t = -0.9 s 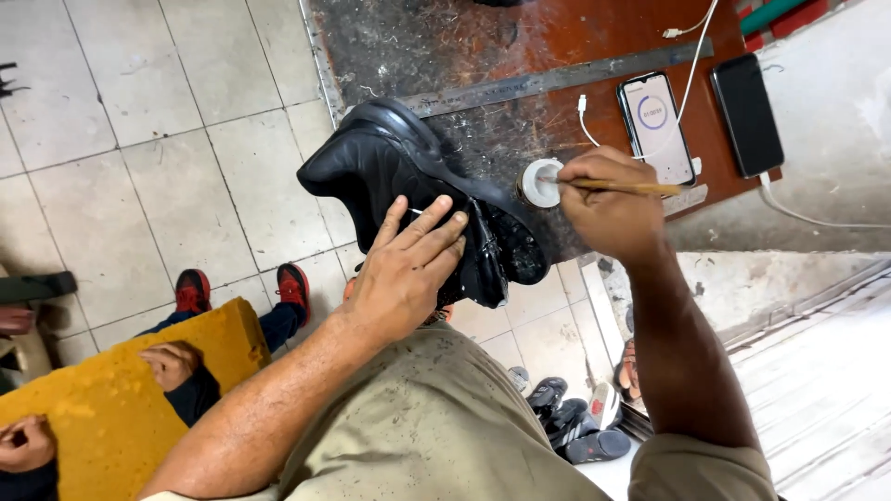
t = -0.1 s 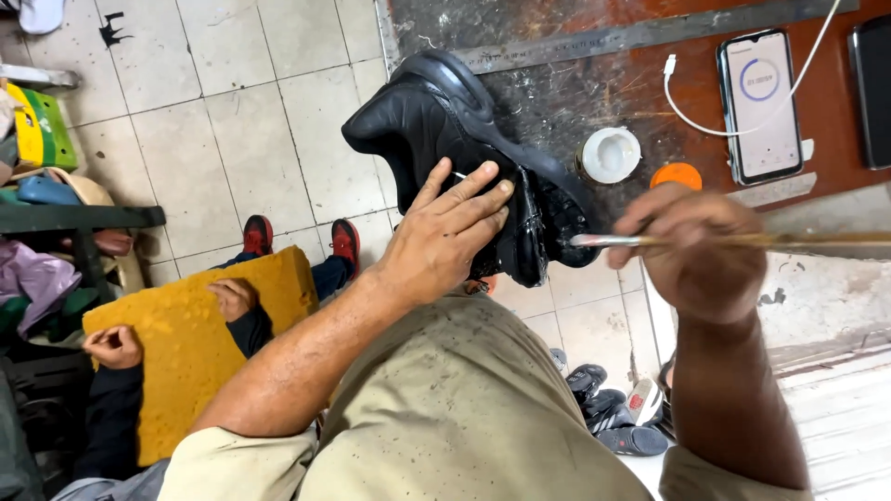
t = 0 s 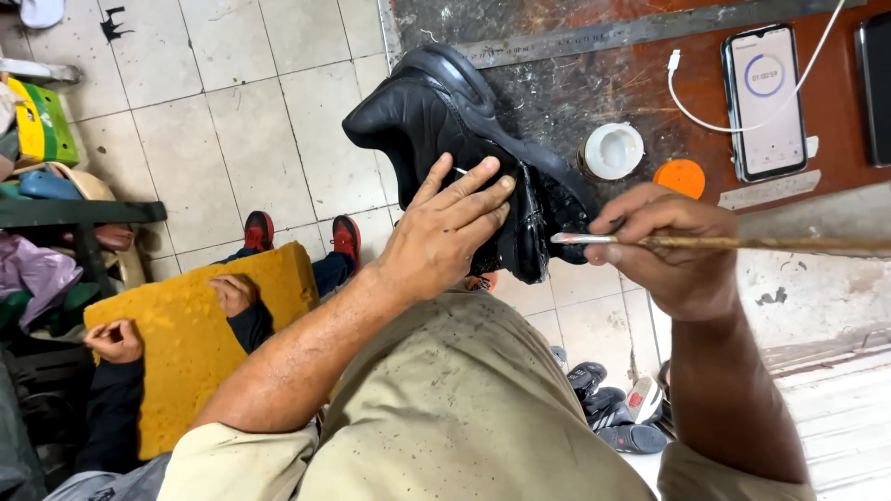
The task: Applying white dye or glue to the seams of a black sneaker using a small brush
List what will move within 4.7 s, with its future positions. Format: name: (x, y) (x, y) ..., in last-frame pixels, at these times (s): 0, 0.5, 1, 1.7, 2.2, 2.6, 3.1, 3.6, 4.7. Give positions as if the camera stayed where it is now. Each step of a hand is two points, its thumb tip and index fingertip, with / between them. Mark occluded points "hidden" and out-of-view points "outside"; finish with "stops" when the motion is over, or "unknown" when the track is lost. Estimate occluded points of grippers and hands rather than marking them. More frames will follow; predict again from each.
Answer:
black sneaker: (466, 150) (467, 151) (463, 154) (471, 164) (473, 161) (467, 167) stops
small wooden-handled brush: (727, 244) (718, 229) (699, 246) (712, 262) (713, 246) (709, 250) (705, 259) (676, 252) (801, 288)
left hand: (489, 221)/(509, 212) (497, 222)/(508, 212) (496, 225)/(505, 215) (517, 260)/(515, 218) (487, 235)/(505, 215) (484, 235)/(499, 218) (494, 237)/(503, 220) (484, 237)/(502, 225) (484, 243)/(504, 217)
right hand: (613, 251)/(627, 243) (587, 242)/(598, 238) (569, 221)/(578, 221) (582, 234)/(597, 234) (606, 239)/(614, 236) (597, 262)/(610, 257) (594, 273)/(603, 271) (574, 223)/(590, 223) (685, 271)/(690, 296)

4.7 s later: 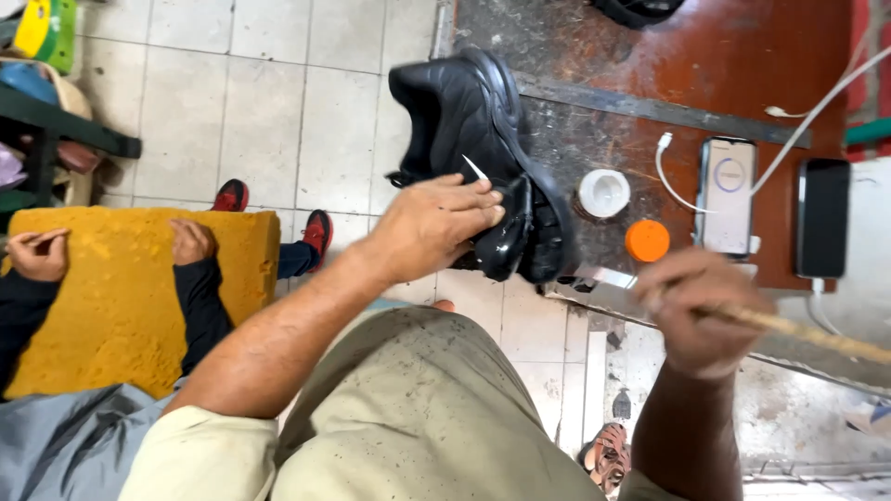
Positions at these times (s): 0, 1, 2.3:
black sneaker: (484, 160) (407, 198) (408, 205)
small wooden-handled brush: (738, 313) (713, 203) (589, 148)
left hand: (476, 233)/(501, 210) (414, 203)/(417, 187) (412, 203)/(421, 189)
right hand: (648, 286)/(648, 308) (668, 191)/(686, 189) (513, 147)/(526, 148)

